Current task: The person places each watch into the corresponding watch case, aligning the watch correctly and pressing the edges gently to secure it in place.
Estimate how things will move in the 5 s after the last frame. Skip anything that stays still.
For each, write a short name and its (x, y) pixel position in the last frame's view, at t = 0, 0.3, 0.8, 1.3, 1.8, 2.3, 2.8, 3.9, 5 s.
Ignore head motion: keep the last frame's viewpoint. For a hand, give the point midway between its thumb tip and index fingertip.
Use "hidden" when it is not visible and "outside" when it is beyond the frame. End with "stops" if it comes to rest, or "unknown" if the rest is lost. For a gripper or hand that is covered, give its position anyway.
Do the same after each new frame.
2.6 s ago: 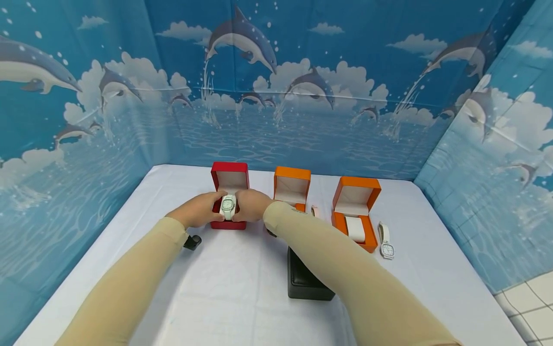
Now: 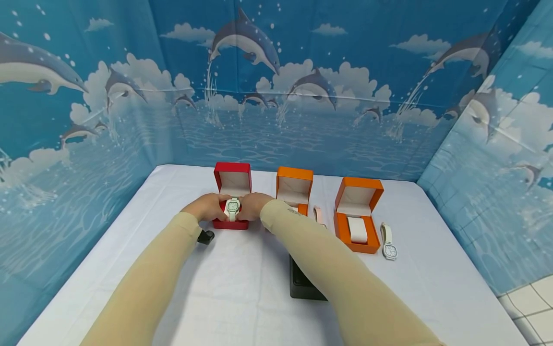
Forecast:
left hand: (239, 209) (239, 209) (240, 209) (237, 205) (220, 173) (228, 166) (228, 167) (228, 173) (226, 181)
right hand: (246, 211) (245, 210) (245, 211) (247, 209) (261, 181) (253, 167) (253, 169) (252, 174) (251, 185)

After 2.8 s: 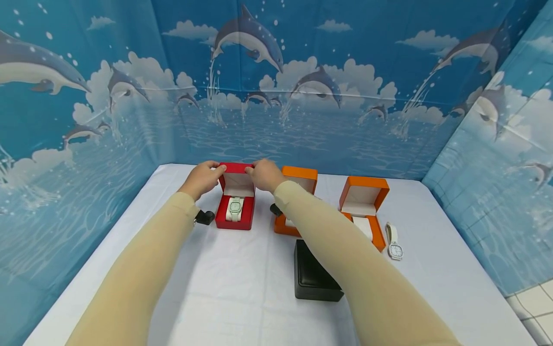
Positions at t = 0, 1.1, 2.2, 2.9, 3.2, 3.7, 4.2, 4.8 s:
red watch box: (236, 196) (235, 198) (235, 201) (234, 203) (235, 205) (235, 206) stops
left hand: (231, 167) (231, 172) (229, 180) (229, 185) (228, 188) (228, 192) (228, 200) (230, 208)
right hand: (256, 168) (255, 174) (254, 184) (254, 188) (254, 192) (254, 196) (255, 202) (256, 212)

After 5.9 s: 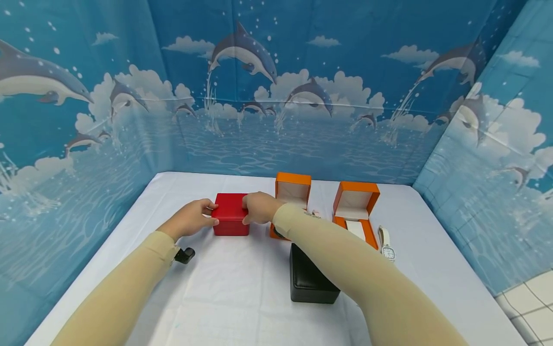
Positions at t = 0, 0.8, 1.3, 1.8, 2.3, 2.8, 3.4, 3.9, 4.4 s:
pink watch: (315, 214) (315, 214) (315, 214) (315, 214) (334, 223) stops
left hand: (227, 215) (238, 205) (281, 213) (295, 217) stops
right hand: (252, 217) (283, 200) (316, 215) (330, 232) (331, 237) (329, 235) (330, 239) (330, 238) (329, 234)

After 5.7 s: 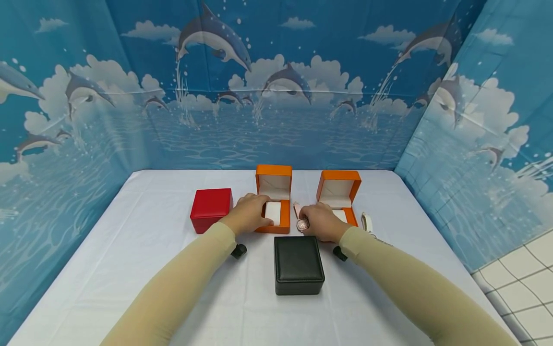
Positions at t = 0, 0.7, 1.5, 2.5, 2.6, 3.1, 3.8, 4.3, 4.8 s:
pink watch: (302, 224) (302, 222) (302, 218) (303, 210) (302, 208) (299, 205) (296, 201) (292, 199) (291, 197)
white watch cushion: (272, 213) (273, 212) (273, 209) (272, 202) (272, 202) (270, 200) stops
left hand: (280, 213) (282, 212) (281, 207) (279, 201) (279, 201) (278, 199) (275, 196) stops
right hand: (309, 227) (309, 225) (310, 221) (310, 212) (310, 211) (306, 208) (302, 204) (300, 202) (298, 199)

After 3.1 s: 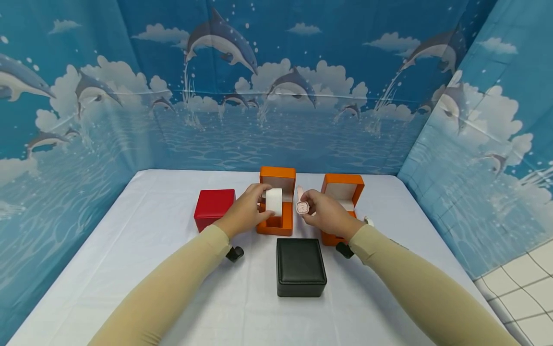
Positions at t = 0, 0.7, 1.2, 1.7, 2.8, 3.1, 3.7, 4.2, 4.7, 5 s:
pink watch: (302, 208) (299, 203) (296, 201) (294, 199) (290, 201) (287, 200) stops
right hand: (309, 210) (306, 206) (303, 204) (301, 201) (297, 202) (294, 201) (293, 197) stops

